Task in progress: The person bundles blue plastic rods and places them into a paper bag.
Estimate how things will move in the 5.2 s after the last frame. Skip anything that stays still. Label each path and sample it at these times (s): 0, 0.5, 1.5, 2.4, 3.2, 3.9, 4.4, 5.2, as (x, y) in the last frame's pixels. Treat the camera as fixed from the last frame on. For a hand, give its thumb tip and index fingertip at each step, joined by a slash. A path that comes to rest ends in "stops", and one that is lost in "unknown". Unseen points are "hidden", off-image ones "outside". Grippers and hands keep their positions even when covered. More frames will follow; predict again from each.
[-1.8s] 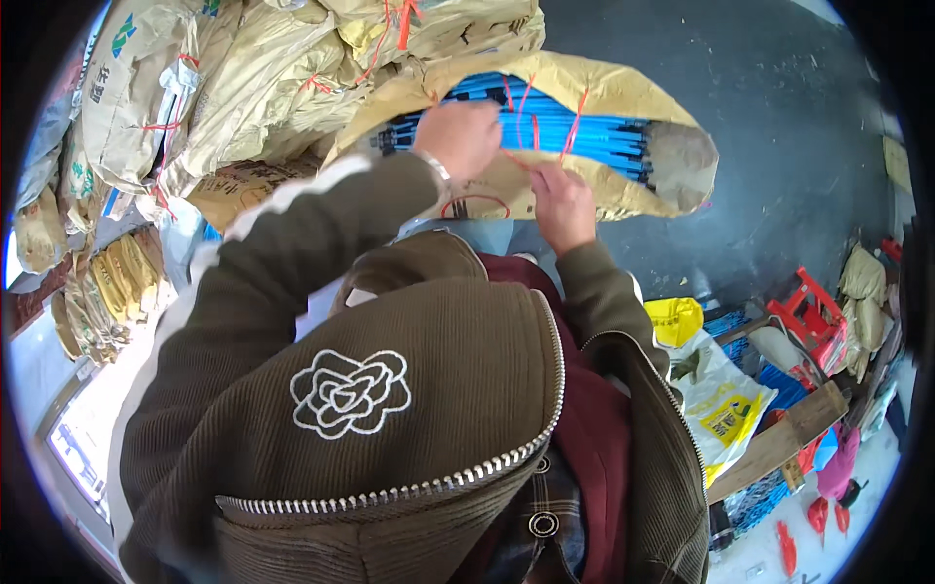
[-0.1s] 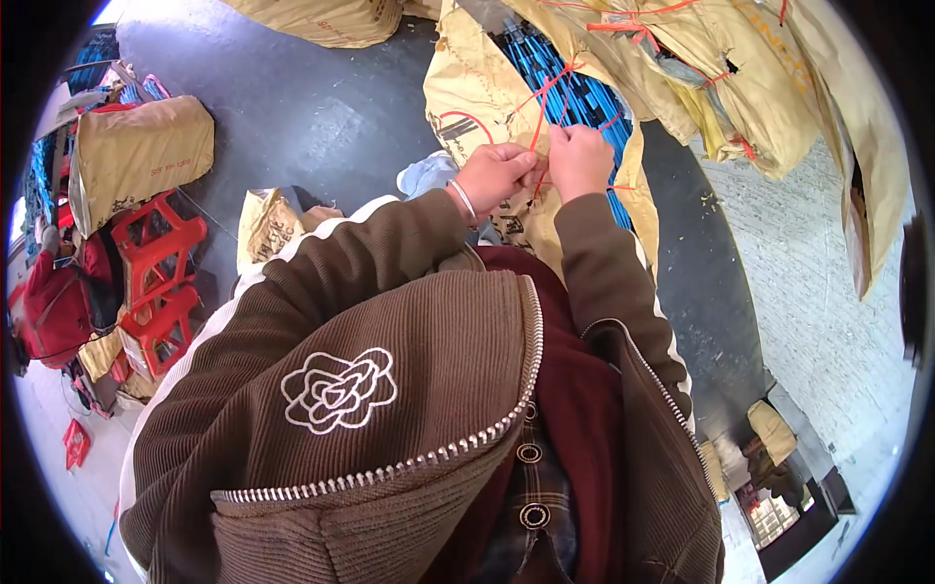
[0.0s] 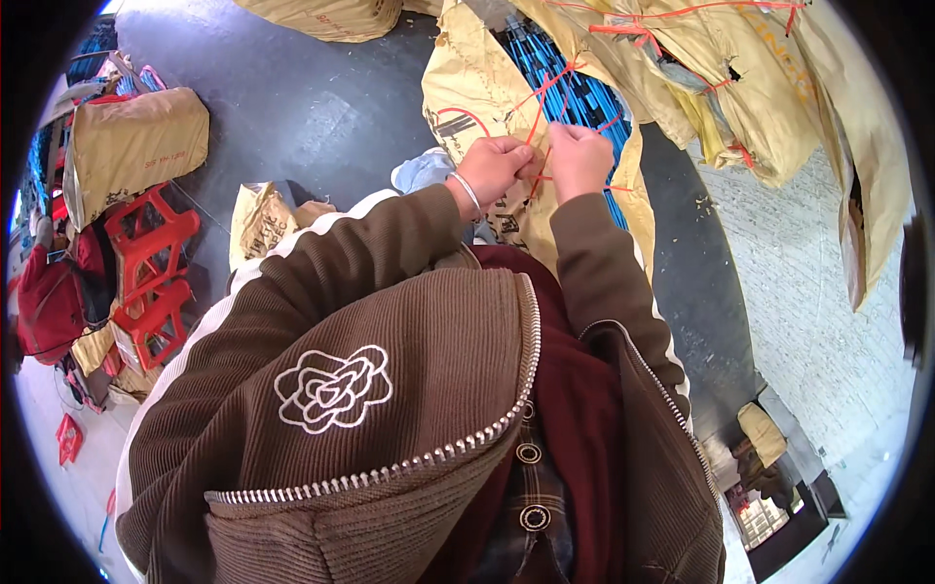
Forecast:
red plastic string: (536, 128) (548, 137) (623, 209) (626, 202) (657, 206) (607, 180) (575, 176) (585, 172)
left hand: (532, 151)/(540, 162) (544, 163)/(546, 172) (570, 185)/(577, 177) (579, 192)/(598, 184) (613, 223)/(624, 213) (573, 180)/(565, 191) (571, 175)/(569, 182) (586, 177)/(580, 179)
right hand: (556, 124)/(557, 130) (544, 148)/(539, 154) (665, 220)/(655, 236) (686, 207)/(681, 215) (689, 188)/(686, 207) (682, 154)/(678, 140) (589, 181)/(591, 170) (587, 169)/(584, 170)

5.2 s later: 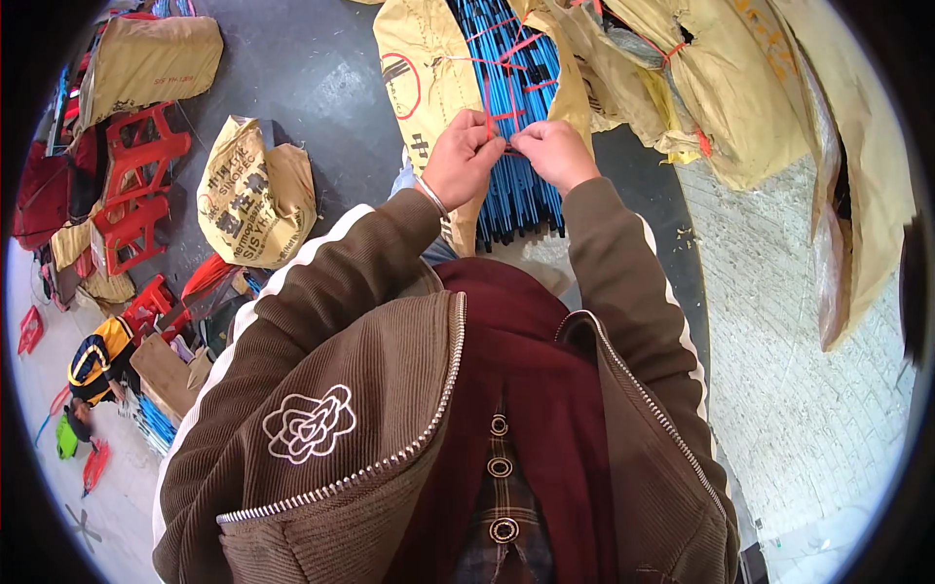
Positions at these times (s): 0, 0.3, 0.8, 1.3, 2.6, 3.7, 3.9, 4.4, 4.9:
left hand: (501, 140)/(498, 144) (488, 155)/(481, 163) (495, 137)/(499, 144) (504, 126)/(499, 125) (507, 151)/(510, 149) (508, 151)/(512, 139) (506, 150)/(507, 145) (504, 157)/(503, 156) (491, 91)/(496, 100)

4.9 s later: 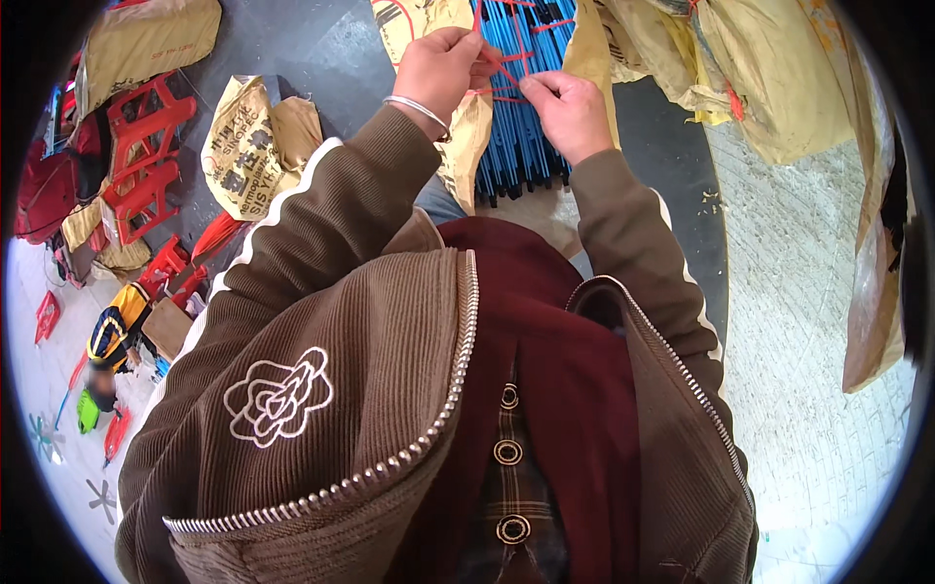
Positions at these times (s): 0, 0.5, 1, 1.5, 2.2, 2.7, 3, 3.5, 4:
red plastic string: (505, 77) (514, 73) (519, 71) (515, 73) (529, 68) (514, 78) (500, 99) (488, 51) hidden
left hand: (480, 35)/(488, 45) (503, 63)/(510, 67) (522, 70)/(527, 80) (519, 71)/(520, 83) (523, 75)/(522, 88) (518, 84)/(516, 86) (506, 92)/(511, 85) (468, 64)/(477, 49) (440, 58)/(446, 55)
right hand: (524, 85)/(524, 86) (518, 90)/(518, 88) (543, 71)/(543, 58) (529, 69)/(516, 66) (538, 70)/(528, 75) (520, 104)/(525, 102) (517, 114)/(517, 106) (478, 81)/(480, 69) (453, 81)/(463, 80)

